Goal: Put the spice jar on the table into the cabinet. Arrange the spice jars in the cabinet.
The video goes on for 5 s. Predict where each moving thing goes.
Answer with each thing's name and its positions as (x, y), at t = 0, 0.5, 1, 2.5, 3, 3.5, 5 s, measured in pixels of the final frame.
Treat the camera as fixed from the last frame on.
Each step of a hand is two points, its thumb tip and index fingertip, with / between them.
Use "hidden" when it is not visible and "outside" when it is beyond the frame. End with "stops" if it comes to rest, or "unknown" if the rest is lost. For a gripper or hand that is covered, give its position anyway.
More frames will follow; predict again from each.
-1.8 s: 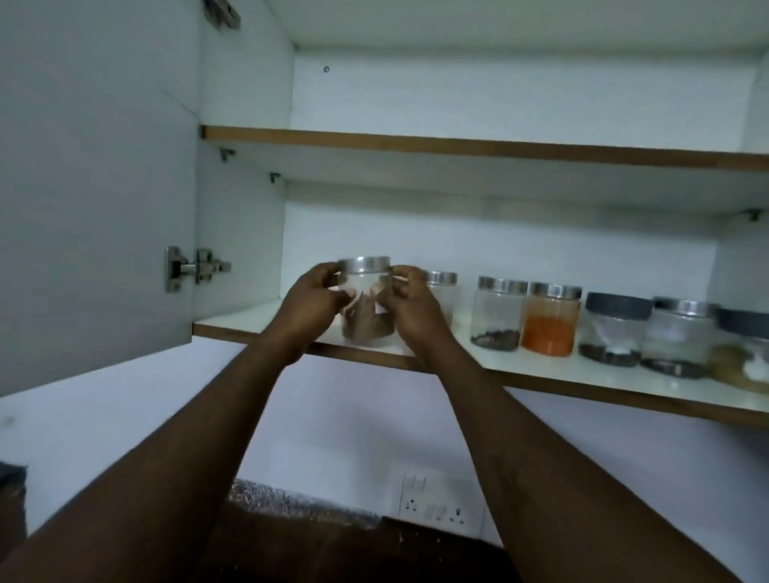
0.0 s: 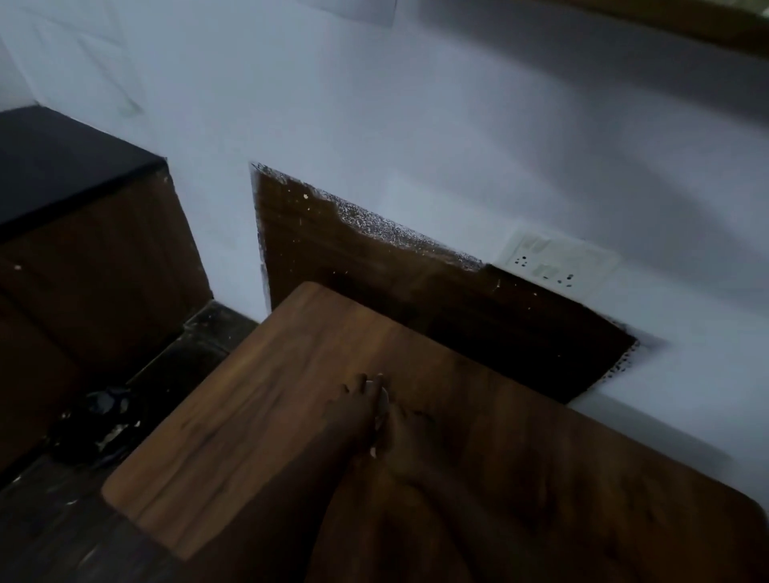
steel-lid jar of cinnamon sticks: (379, 406) (435, 239) outside hidden outside stops
grey-lid jar of coriander powder: (421, 437) (421, 437) hidden hidden (432, 259) outside outside
left hand: (382, 423)/(380, 374) (463, 227)/(434, 186) outside unknown

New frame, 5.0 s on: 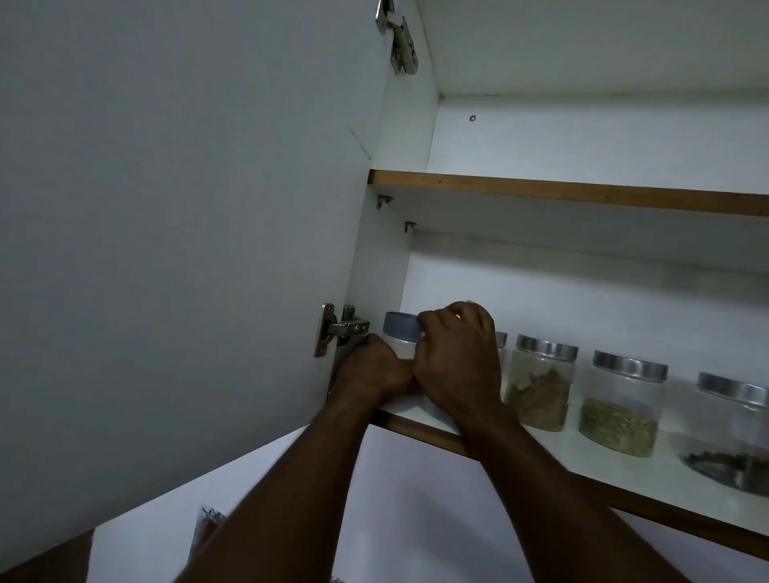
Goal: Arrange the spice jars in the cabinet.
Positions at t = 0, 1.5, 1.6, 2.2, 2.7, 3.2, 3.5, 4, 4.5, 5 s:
steel-lid jar of cinnamon sticks: (500, 355) (500, 355) (500, 355) (500, 355) (459, 364) (460, 363) (455, 362) (459, 362) (461, 356) (462, 362)
left hand: (420, 369)/(392, 354) (428, 379)/(389, 353) (427, 379)/(390, 353) (425, 372)/(391, 357) (417, 373)/(389, 355) (420, 374)/(388, 356) (424, 373)/(388, 356) (429, 381)/(385, 353) (414, 371)/(379, 343) (439, 391)/(430, 376)
right hand: (428, 339)/(425, 330) (429, 353)/(425, 326) (427, 354)/(424, 324) (442, 337)/(460, 310) (447, 353)/(474, 327) (450, 351)/(471, 318) (454, 356)/(463, 316) (465, 348)/(469, 313) (462, 344)/(471, 317) (465, 341)/(462, 324)

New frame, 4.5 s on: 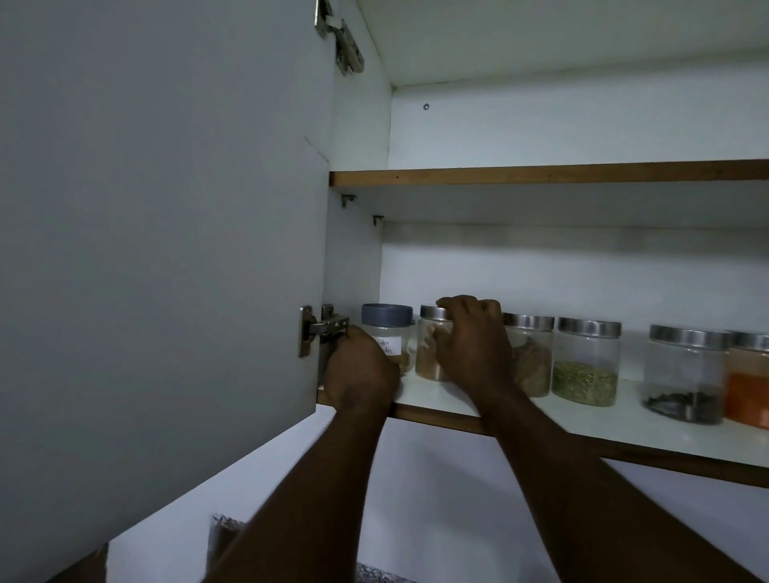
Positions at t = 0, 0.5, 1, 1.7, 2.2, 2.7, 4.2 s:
steel-lid jar of cinnamon: (530, 355) (530, 355) (530, 355) (530, 355) (530, 355) (530, 355) (502, 358)
left hand: (394, 362)/(358, 340) (419, 377)/(410, 365) (429, 372)/(412, 372) (428, 375)/(411, 375) (427, 374)/(411, 374) (423, 371)/(407, 372) (508, 380)/(475, 386)
right hand: (435, 331)/(442, 304) (438, 328)/(435, 312) (438, 338)/(437, 310) (437, 339)/(432, 305) (433, 340)/(431, 303) (431, 342)/(431, 303) (491, 344)/(509, 316)

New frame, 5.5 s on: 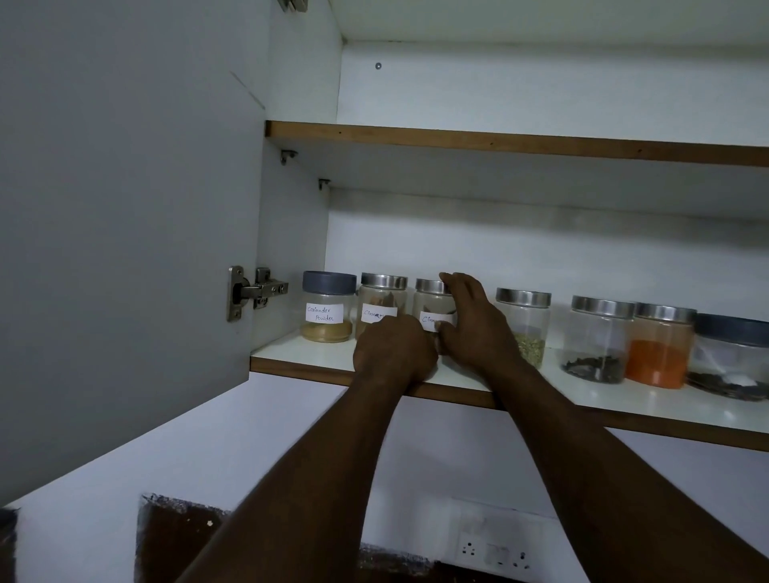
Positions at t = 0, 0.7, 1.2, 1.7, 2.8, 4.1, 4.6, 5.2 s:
steel-lid jar of green fennel: (524, 327) (524, 327) (510, 327) (496, 327) (492, 324) (488, 324) (490, 323) (491, 318)
left hand: (429, 348)/(413, 343) (429, 343)/(411, 340) (425, 336)/(416, 336) (473, 359)/(468, 342) (502, 363)/(472, 349) (498, 361)/(469, 352) (496, 359)/(470, 353) (503, 356)/(495, 358)
right hand: (438, 326)/(445, 275) (434, 329)/(444, 274) (472, 292)/(485, 256) (485, 325)/(515, 283) (476, 320)/(502, 288) (490, 313)/(498, 286) (486, 314)/(498, 286) (557, 296)/(573, 260)

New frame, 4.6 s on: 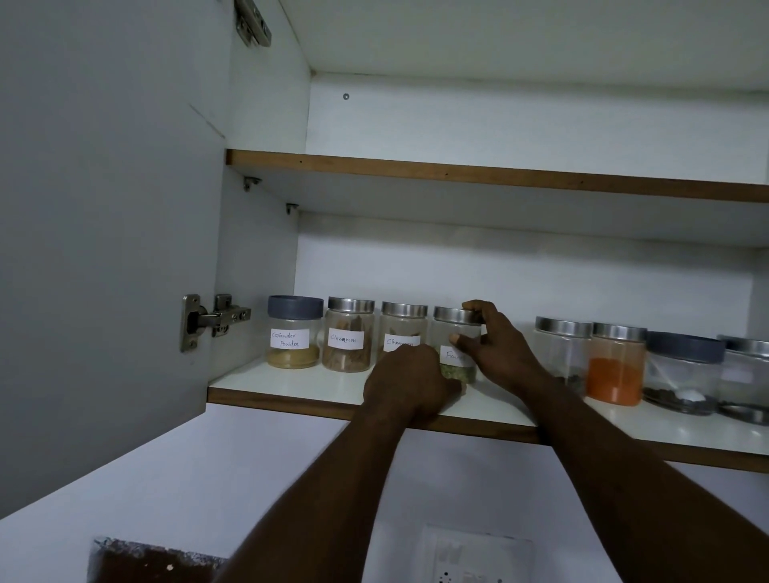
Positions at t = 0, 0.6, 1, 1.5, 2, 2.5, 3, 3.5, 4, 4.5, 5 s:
steel-lid jar of cloves: (562, 353) (562, 353) (539, 356) (537, 355) (537, 355) (523, 354) (520, 353) (518, 353) (515, 352) stops
steel-lid jar of orange powder: (615, 364) (615, 364) (615, 364) (615, 364) (615, 364) (615, 364) (615, 364) (615, 364) (615, 364) (608, 362) (598, 363)
left hand: (460, 382)/(436, 375) (466, 378)/(459, 380) (525, 392)/(509, 393) (524, 394)/(512, 383) (523, 393)/(504, 377) (523, 393)/(501, 376) (522, 393)/(500, 373) (524, 393)/(499, 373) (522, 391)/(502, 374) (554, 399)/(558, 399) (591, 400)/(577, 391)
right hand: (450, 337)/(462, 308) (516, 318)/(530, 283) (499, 346)/(521, 315) (511, 332)/(523, 315) (518, 330)/(532, 307) (524, 333)/(534, 311) (509, 347)/(524, 311) (511, 344)/(524, 311) (508, 343)/(527, 304) (598, 359)/(614, 318) (570, 340)/(594, 322)

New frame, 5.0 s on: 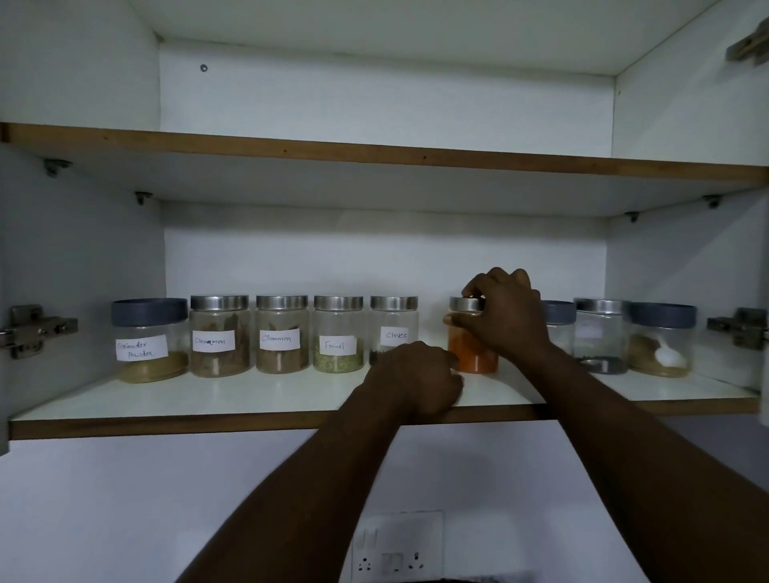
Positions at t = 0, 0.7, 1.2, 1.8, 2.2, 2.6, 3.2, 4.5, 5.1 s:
steel-lid jar of orange powder: (472, 335) (466, 335) (458, 335) (457, 335) (446, 334) stops
grey-lid jar of dark spice with spoon: (559, 328) (559, 328) (559, 328) (559, 328) (559, 328) (559, 328) (559, 328) (511, 337) (505, 337)
left hand: (460, 373)/(454, 365) (461, 373)/(448, 369) (461, 376)/(453, 359) (462, 377)/(451, 361) (461, 377)/(446, 364) (463, 375)/(449, 358) (475, 374)/(462, 376) (482, 373)/(478, 377) (481, 372)/(480, 375)
right hand: (446, 316)/(469, 296) (477, 303)/(469, 296) (462, 306)/(464, 294) (459, 314)/(467, 294) (444, 331)/(454, 292) (439, 338)/(454, 292) (477, 304)/(490, 271) (482, 328)/(501, 303) (506, 310)/(510, 309)

